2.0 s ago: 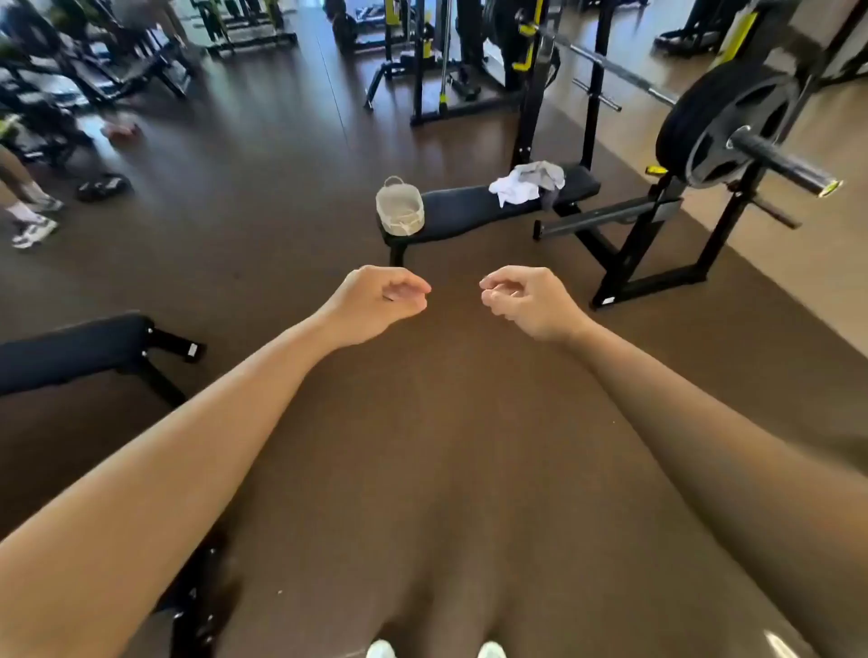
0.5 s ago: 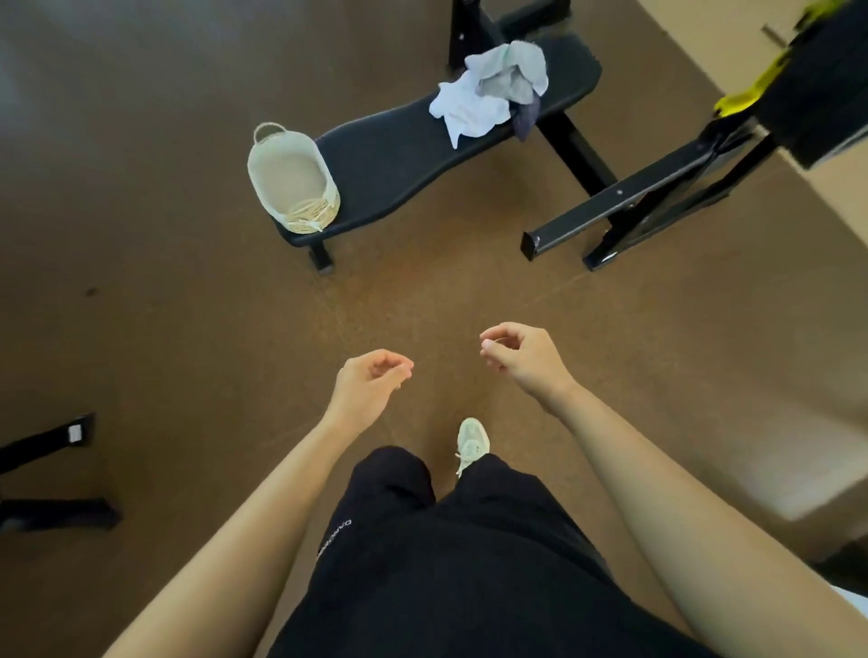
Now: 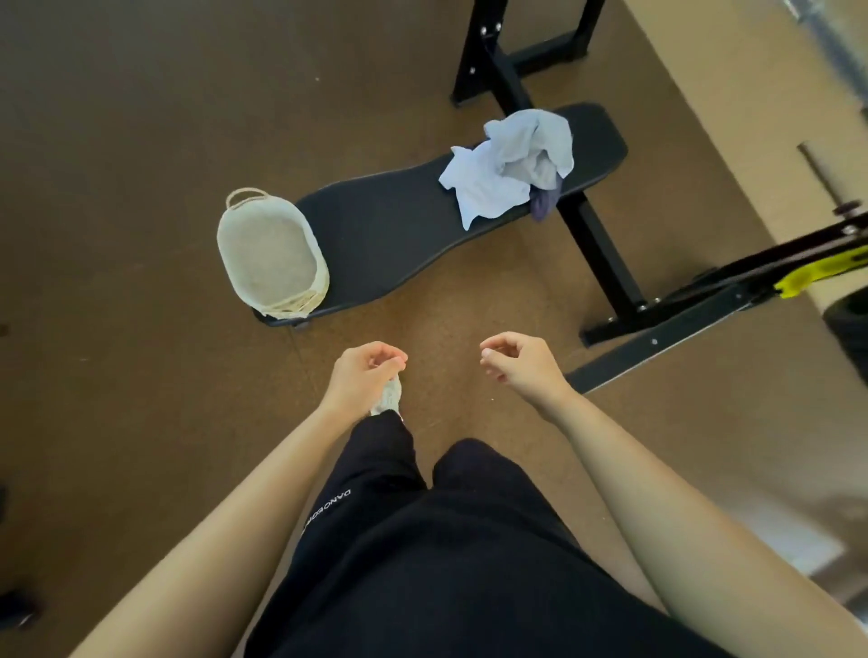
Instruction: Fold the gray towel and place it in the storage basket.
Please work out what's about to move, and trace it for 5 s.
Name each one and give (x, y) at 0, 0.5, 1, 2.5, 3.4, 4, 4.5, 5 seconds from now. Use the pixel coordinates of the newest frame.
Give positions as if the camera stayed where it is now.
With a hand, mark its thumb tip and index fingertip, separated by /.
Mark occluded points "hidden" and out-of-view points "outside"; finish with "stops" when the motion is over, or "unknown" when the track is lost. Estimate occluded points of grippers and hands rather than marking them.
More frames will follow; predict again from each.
gray towel: (532, 145) (532, 145) (528, 142) (459, 37) (409, 226) (401, 230) stops
white towel: (481, 183) (481, 183) (481, 183) (481, 183) (481, 183) (529, 167) (532, 200) (532, 200)
left hand: (399, 362)/(407, 364) (434, 180)/(441, 183) (482, 154)/(482, 156) (407, 18)/(411, 22) (406, 252)/(400, 246) (474, 225)/(451, 194) (513, 202)/(500, 197) (518, 192)/(511, 205)
right hand: (487, 355)/(481, 352) (527, 185)/(523, 185) (530, 145)/(528, 140) outside (482, 210)/(479, 213) (524, 191)/(516, 161) (511, 179)/(512, 176) (487, 147)/(490, 147)

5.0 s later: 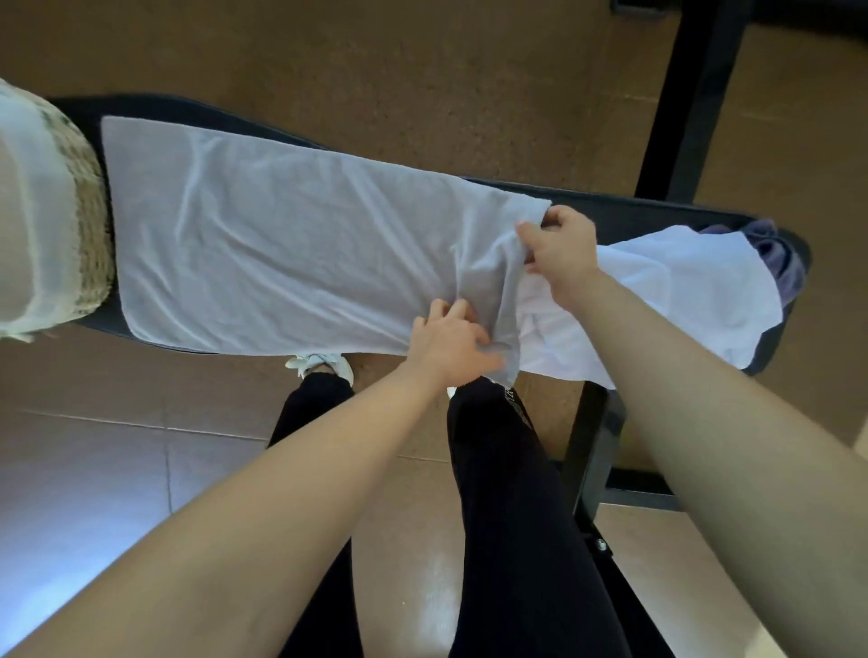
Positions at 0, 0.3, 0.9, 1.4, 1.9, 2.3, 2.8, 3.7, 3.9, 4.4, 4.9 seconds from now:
gray towel: (315, 244) (309, 245) (353, 248) (264, 244) (204, 251) (214, 244) (223, 229) (248, 237) (238, 254) (202, 246) (243, 227)
left hand: (506, 355)/(490, 350) (511, 301)/(489, 319) (504, 377)/(481, 401) (301, 358)/(310, 349) (151, 343)/(161, 337) (143, 332)/(154, 326) (170, 310)/(140, 293) (131, 324)/(124, 302) (137, 351)/(152, 353) (89, 261)/(106, 261) (191, 245)/(195, 213)
right hand: (520, 229)/(528, 230) (521, 211)/(507, 179) (583, 195)/(571, 167) (409, 151)/(381, 112) (169, 110)/(169, 117) (150, 94)/(159, 106) (259, 194)/(251, 156) (335, 337)/(346, 343) (334, 358)/(347, 337) (321, 266)/(324, 264) (331, 239)/(374, 218)

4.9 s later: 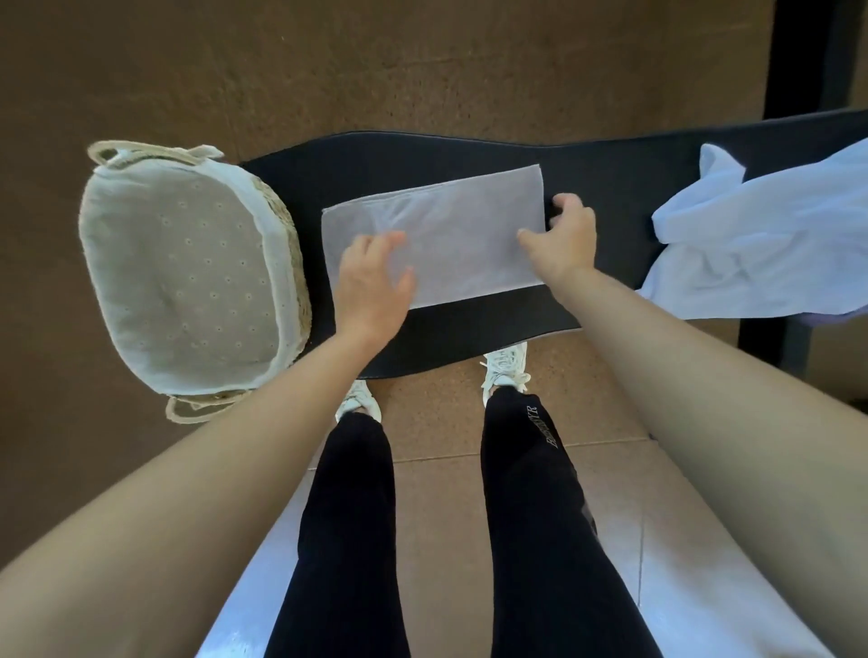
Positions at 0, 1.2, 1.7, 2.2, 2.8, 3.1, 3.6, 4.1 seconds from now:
gray towel: (437, 240) (458, 258) (446, 264) (452, 263) (467, 277) (463, 289) (464, 312) (278, 309)
left hand: (402, 268)/(398, 237) (415, 305)/(404, 261) (369, 306)/(364, 272) (442, 302)/(436, 236) (426, 271)/(443, 255) (446, 251)/(431, 265) (444, 327)/(431, 293) (241, 318)/(207, 270)
right hand: (520, 232)/(551, 202) (489, 255)/(499, 209) (403, 313)/(412, 248) (456, 302)/(494, 282) (540, 284)/(505, 258) (529, 304)/(491, 299) (485, 335)/(500, 300) (326, 329)/(320, 284)

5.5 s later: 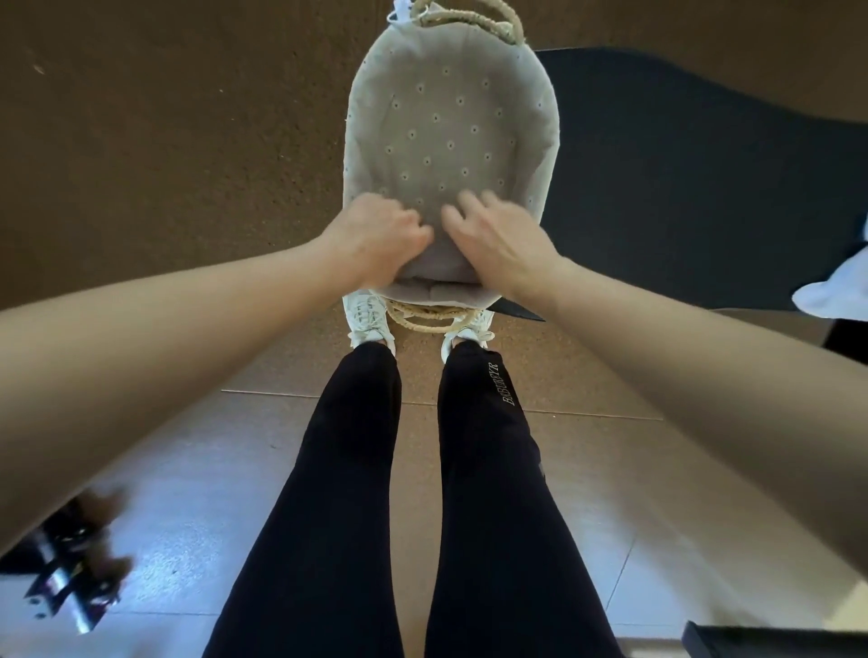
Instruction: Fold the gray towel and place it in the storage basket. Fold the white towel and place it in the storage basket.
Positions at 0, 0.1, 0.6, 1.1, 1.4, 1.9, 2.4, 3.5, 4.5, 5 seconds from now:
white towel: (841, 289) (841, 289) (841, 289) (841, 289) (841, 289) outside outside outside (696, 197) (688, 205)
left hand: (403, 262)/(404, 242) (392, 265)/(403, 252) (446, 261)/(457, 247) (814, 315)/(820, 308) outside (809, 326)/(835, 294) outside outside (616, 292)/(634, 249) (755, 322)/(771, 295)
right hand: (486, 247)/(471, 229) (477, 266)/(463, 248) (517, 277)/(503, 272) outside/(866, 326) outside outside outside outside (801, 295)/(807, 251) outside/(863, 271)

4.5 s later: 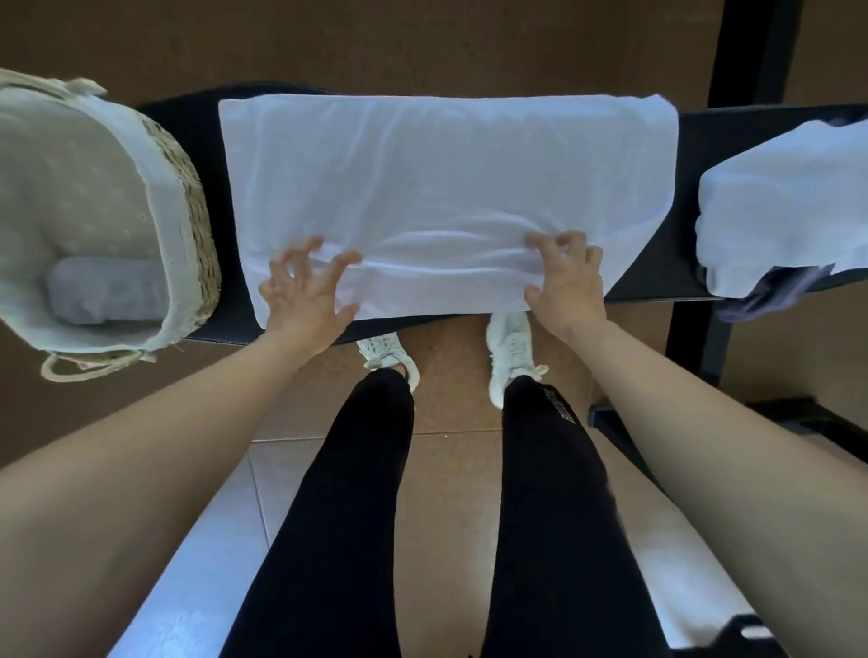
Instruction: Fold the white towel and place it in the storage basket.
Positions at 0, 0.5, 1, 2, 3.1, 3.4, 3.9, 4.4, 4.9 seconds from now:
white towel: (445, 204) (446, 212) (447, 215) (441, 218) (417, 209) (397, 222) (343, 232) (327, 224) (336, 220)
left hand: (352, 308)/(355, 264) (493, 322)/(503, 292) (534, 337)/(535, 289) (610, 246)/(605, 221) (580, 274)/(564, 292) (483, 324)/(485, 327) (301, 343)/(301, 347) (242, 325)/(242, 330) (251, 313)/(236, 312)
right hand: (538, 288)/(529, 243) (629, 284)/(602, 255) (670, 303)/(656, 304) (681, 139)/(696, 122) (615, 121)/(600, 81) (527, 72)/(517, 53) (284, 70)/(297, 79) (202, 86)/(220, 87) (360, 189)/(372, 147)

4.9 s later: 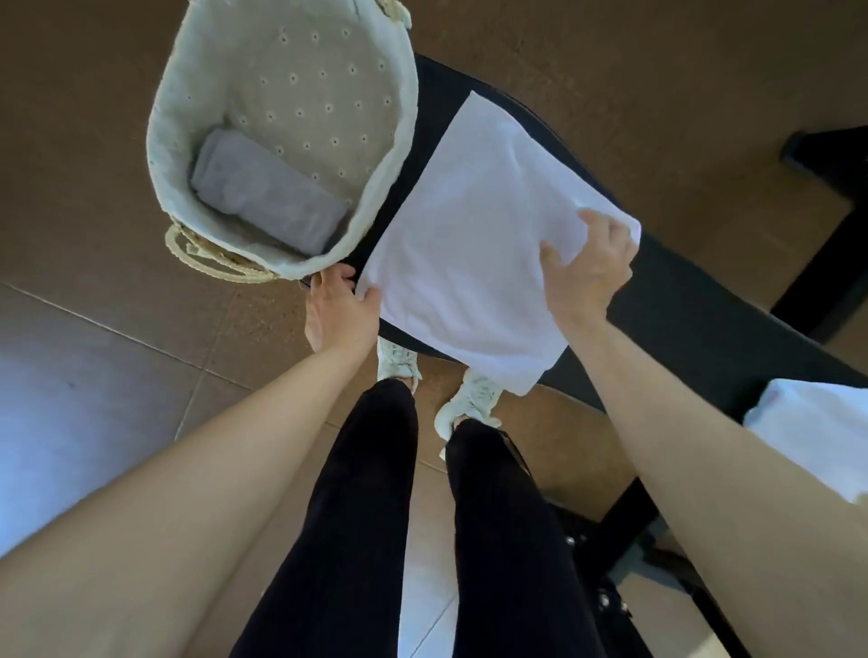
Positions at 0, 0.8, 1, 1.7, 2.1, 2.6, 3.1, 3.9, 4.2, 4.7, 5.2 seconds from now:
white towel: (486, 244) (506, 273) (513, 304) (541, 304) (526, 290) (524, 283) (525, 282) (532, 265) (584, 306) (564, 316) (550, 311)
left hand: (370, 284)/(350, 272) (384, 330)/(368, 322) (392, 359)/(381, 353) (409, 303)/(427, 297) (420, 250)/(432, 243) (492, 293)/(504, 257) (468, 294)/(489, 245) (523, 321)/(537, 236) (566, 357)/(592, 279) (494, 327)/(506, 272) (462, 304)/(478, 267)
right hand: (547, 243)/(579, 217) (551, 384)/(553, 390) (571, 403)/(578, 406) (639, 347)/(629, 334) (635, 272)/(624, 280) (586, 278)/(583, 252) (615, 251)/(618, 256) (604, 299)/(617, 294) (656, 337)/(671, 329) (606, 340)/(623, 315) (489, 323)/(528, 279)

